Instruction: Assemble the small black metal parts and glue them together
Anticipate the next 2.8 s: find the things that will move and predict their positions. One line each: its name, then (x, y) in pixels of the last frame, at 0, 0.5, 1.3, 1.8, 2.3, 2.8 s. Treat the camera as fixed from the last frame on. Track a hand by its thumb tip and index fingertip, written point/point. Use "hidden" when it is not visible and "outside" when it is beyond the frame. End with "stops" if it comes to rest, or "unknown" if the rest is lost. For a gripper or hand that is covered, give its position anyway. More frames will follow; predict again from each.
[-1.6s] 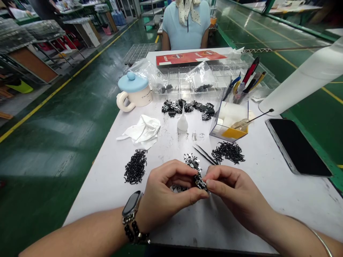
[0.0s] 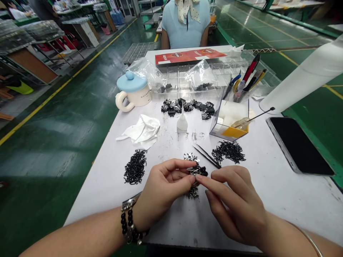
black tweezers: (211, 159) (211, 159) (226, 155) (221, 175) (221, 176) (219, 176)
right hand: (212, 193)/(201, 178) (233, 159)/(226, 147) (220, 153)/(220, 153) (215, 177)/(212, 175) (216, 177)/(214, 176) (218, 180)/(213, 177)

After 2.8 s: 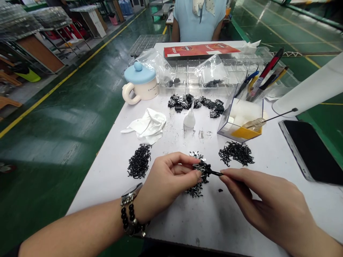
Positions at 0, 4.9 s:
black metal part assembly: (203, 169) (202, 177)
black tweezers: (228, 178) (215, 167)
left hand: (204, 173)/(201, 164) (194, 185)/(203, 160)
right hand: (227, 182)/(222, 178) (283, 122)/(307, 101)

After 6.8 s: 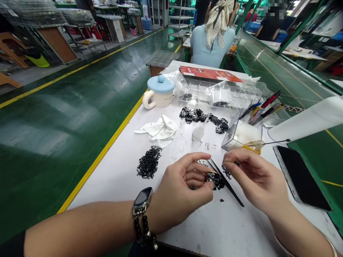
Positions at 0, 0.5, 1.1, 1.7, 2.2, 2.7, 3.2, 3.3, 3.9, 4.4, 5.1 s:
black metal part assembly: (215, 180) (200, 153) (202, 156) (209, 171) (209, 173) (212, 177) (212, 179) (213, 178) (213, 181) stops
left hand: (214, 187)/(211, 158) (200, 155)/(193, 136) (202, 160)/(196, 140) (204, 179)/(207, 151) (205, 180)/(213, 156) (205, 184)/(212, 161) (207, 187)/(210, 161) (207, 187)/(210, 162) (207, 188)/(214, 163) (208, 188)/(214, 164) (209, 191)/(214, 164)
right hand: (225, 164)/(225, 163) (220, 174)/(215, 175) (213, 175)/(212, 178) (219, 177)/(222, 179) (221, 187)/(218, 182) (230, 196)/(220, 192) (231, 192)/(220, 193) (230, 188)/(220, 190) (223, 182)/(226, 179) (222, 182)/(221, 177) (226, 186)/(222, 180)

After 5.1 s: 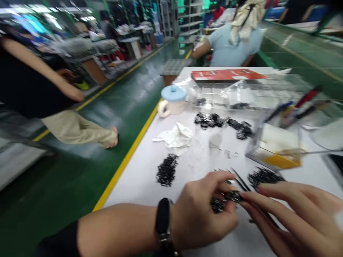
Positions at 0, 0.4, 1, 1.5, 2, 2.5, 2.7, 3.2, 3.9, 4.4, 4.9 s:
black metal part assembly: (233, 196) (233, 194) (234, 191) (241, 197) (251, 202) (239, 183) (238, 182) (237, 181) (248, 196) (249, 196) (251, 198)

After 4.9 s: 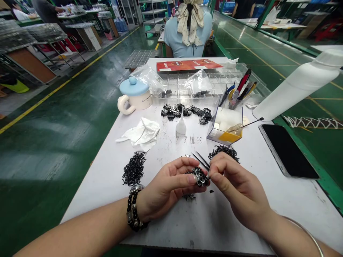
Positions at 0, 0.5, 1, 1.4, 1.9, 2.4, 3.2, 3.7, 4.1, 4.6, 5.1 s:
black metal part assembly: (200, 177) (199, 175) (200, 174) (199, 174) (198, 174) (202, 181) (198, 186) (196, 184) (197, 187) (194, 181) (191, 179)
left hand: (199, 178)/(199, 165) (200, 176)/(201, 167) (199, 175)/(201, 168) (197, 175)/(200, 168) (195, 174)/(200, 167) (196, 181)/(201, 165) (190, 189)/(204, 184) (203, 195)/(200, 184) (200, 190)/(197, 184) (195, 183)/(190, 176) (191, 179)/(188, 174)
right hand: (213, 174)/(214, 183) (210, 174)/(212, 184) (211, 176)/(212, 185) (212, 181)/(207, 177) (209, 183)/(209, 162) (206, 187)/(202, 173) (200, 187)/(196, 181) (201, 183)/(205, 188) (198, 180)/(205, 189) (195, 152)/(198, 137) (179, 131)/(183, 130)

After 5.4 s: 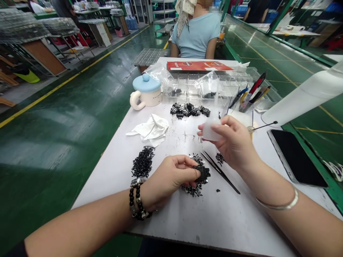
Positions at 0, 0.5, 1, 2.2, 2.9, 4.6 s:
small translucent glue bottle: (211, 128) (275, 159) (261, 164) (272, 168) (260, 173) (193, 131)
thin black applicator stick: (263, 126) (263, 126) (263, 126) (263, 126) (263, 126) (270, 142)
right hand: (212, 124)/(219, 128) (275, 157)/(276, 157) (257, 165)/(262, 163) (268, 170)/(271, 174) (255, 180)/(258, 172) (287, 136)/(326, 128)

